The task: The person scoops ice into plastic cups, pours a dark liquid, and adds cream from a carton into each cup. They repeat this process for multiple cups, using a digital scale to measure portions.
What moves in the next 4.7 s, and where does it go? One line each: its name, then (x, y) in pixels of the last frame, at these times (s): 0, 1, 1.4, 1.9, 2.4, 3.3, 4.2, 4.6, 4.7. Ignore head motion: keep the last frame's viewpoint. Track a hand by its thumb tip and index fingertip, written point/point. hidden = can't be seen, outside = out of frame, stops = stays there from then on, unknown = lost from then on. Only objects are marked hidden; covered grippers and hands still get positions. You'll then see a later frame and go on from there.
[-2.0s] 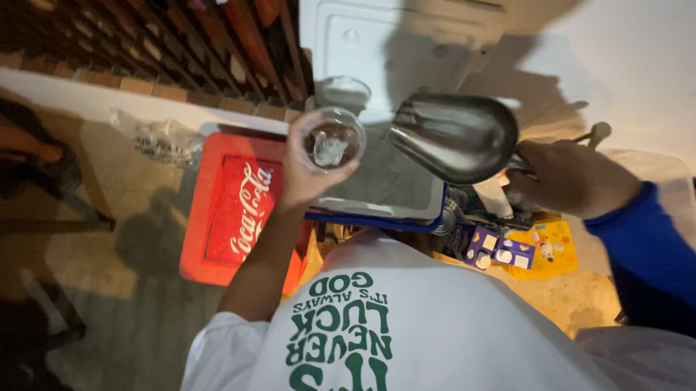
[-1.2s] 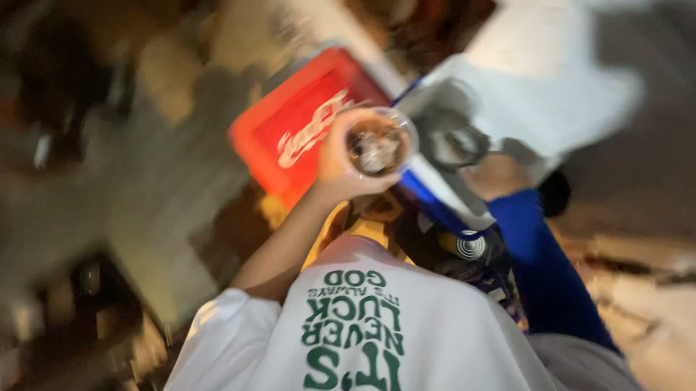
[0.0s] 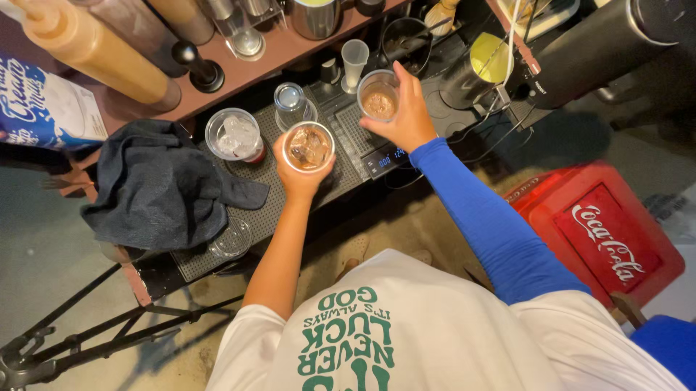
plastic cup of coffee: (380, 98) outside outside outside outside outside outside outside outside
left hand: (333, 155)/(290, 132) (681, 295)/outside outside outside outside outside outside outside outside
right hand: (362, 122)/(397, 62) (676, 291)/outside outside outside outside outside outside outside outside

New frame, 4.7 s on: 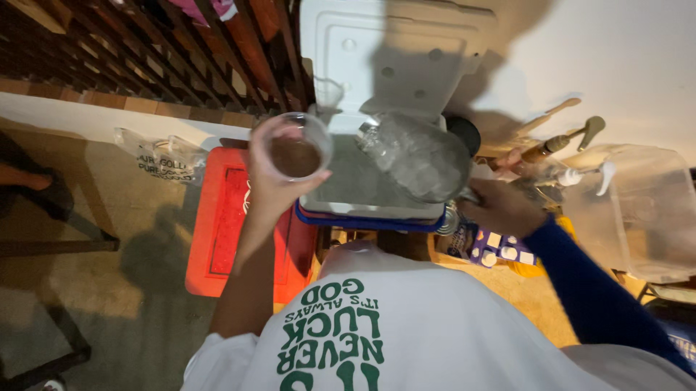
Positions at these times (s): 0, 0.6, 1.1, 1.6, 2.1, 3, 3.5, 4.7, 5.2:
plastic cup of coffee: (296, 149) (367, 158) (359, 154) (351, 146) (350, 143) (296, 150) (261, 160) (380, 141) (427, 166)
metal ice scoop: (421, 157) (424, 170) (419, 166) (419, 168) (421, 157) (421, 171) (406, 163) (661, 222) (622, 202)
left hand: (327, 174)/(278, 122) (380, 186)/(368, 131) (376, 180)/(352, 127) (365, 166)/(344, 119) (373, 169)/(347, 120) (327, 171)/(279, 128) (291, 179)/(242, 138) (401, 170)/(368, 119) (446, 191)/(416, 143)
right hand: (462, 206)/(460, 194) (475, 208)/(484, 201) (469, 197)/(480, 195) (470, 211)/(469, 195) (467, 204)/(462, 185) (462, 195)/(467, 186) (468, 180)/(466, 167) (665, 248)/(673, 257) (624, 213)/(632, 218)

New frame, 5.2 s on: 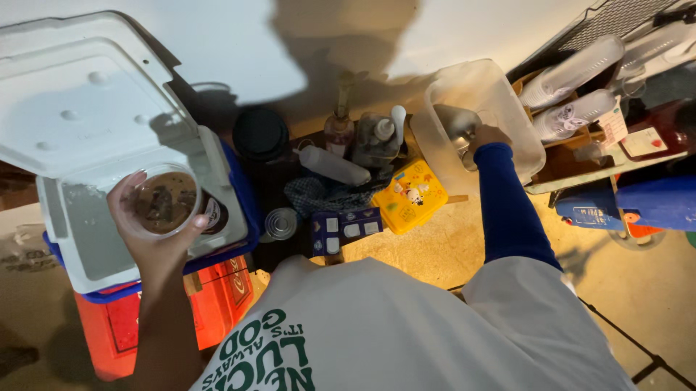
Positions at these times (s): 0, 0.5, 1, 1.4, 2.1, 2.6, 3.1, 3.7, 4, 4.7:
plastic cup of coffee: (164, 201) (143, 225) (154, 226) (208, 207) (65, 358) outside outside outside outside outside
metal ice scoop: (459, 125) (457, 125) (510, 160) (478, 166) hidden hidden hidden hidden hidden hidden
white hinged cooler lid: (82, 96) (82, 96) (82, 96) (82, 96) (43, 80) (161, 186) hidden hidden hidden hidden
left hand: (204, 216)/(138, 182) (185, 232)/(113, 207) (196, 237)/(130, 204) (242, 228)/(186, 184) (130, 342)/(28, 338) outside outside outside outside outside
right hand: (465, 134)/(476, 135) (454, 151)/(469, 148) (527, 176)/(555, 169) (491, 178)/(511, 168) (89, 87)/(54, 6) (130, 215)/(146, 191) outside outside outside outside

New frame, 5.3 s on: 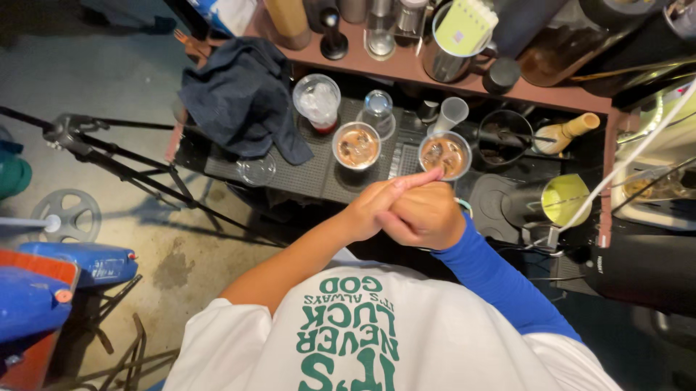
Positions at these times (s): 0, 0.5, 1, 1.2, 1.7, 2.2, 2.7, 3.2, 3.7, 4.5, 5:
purple and white milk carton: (226, 13) outside (122, 40) (246, 176) (306, 223) (374, 222) (389, 193) (392, 168) (379, 161) (379, 157) (397, 153)
white carton screw cap: hidden hidden hidden (263, 144) (331, 213) (412, 215) (468, 221) (461, 240) (465, 241) stops
left hand: (404, 181)/(432, 166) outside (114, 47)/(43, 22) (224, 182)/(192, 143) (289, 228)/(294, 194) (374, 232)/(376, 198) (404, 198)/(398, 161) (415, 177)/(409, 133) (416, 162)/(398, 125) (417, 163)/(403, 123) (433, 160)/(425, 121)
right hand: (389, 207)/(405, 211) (396, 221)/(397, 222) (322, 145)/(332, 142) (256, 150)/(288, 154) (334, 231)/(334, 206) (410, 223)/(412, 210) (458, 224)/(460, 206) (450, 242)/(457, 215) (455, 242)/(460, 221) (455, 243)/(461, 223) (458, 246)/(464, 226)

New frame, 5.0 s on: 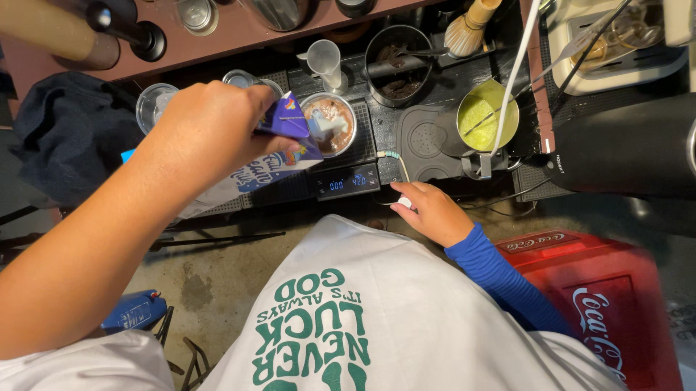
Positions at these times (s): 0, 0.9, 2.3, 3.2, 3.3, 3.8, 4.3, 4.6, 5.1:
purple and white milk carton: (261, 154) (252, 162) (142, 286) (159, 210) (177, 203) (158, 189) (145, 210) (106, 228) (106, 228)
white carton screw cap: (405, 202) (403, 204) (65, 301) hidden hidden hidden (123, 193) (79, 214) (79, 214)
empty clear plastic cup: (248, 81) (248, 81) (248, 81) (248, 81) (248, 81) (248, 81) (248, 81) (239, 93) (264, 91)
left hand: (291, 153)/(262, 110) (288, 170)/(250, 128) (196, 275)/(176, 251) (206, 202)/(180, 190) (216, 194)/(187, 185) (193, 180)/(163, 177) (193, 208)/(154, 198) (176, 241)/(110, 223) (176, 210)/(157, 197)
right hand: (393, 210)/(393, 186) (392, 211)/(392, 188) (196, 262)/(177, 250) (126, 206)/(122, 194) (148, 187)/(159, 174) (149, 159)/(150, 142) (162, 98)/(165, 71) (243, 107)/(249, 68) (267, 106)/(258, 63)

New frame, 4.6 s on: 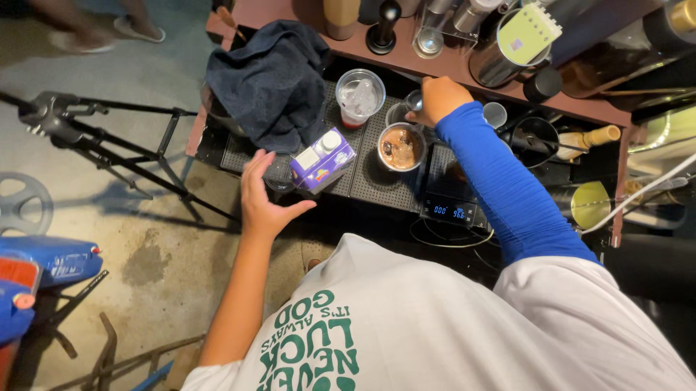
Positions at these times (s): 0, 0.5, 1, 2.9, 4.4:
empty clear plastic cup: (409, 108) (430, 115) (455, 96) outside outside
left hand: (312, 200)/(270, 158) (283, 173)/(272, 154) (275, 169)/(267, 154) outside outside
right hand: (409, 119)/(430, 95) (427, 127)/(440, 94) (453, 127)/(478, 90) outside outside

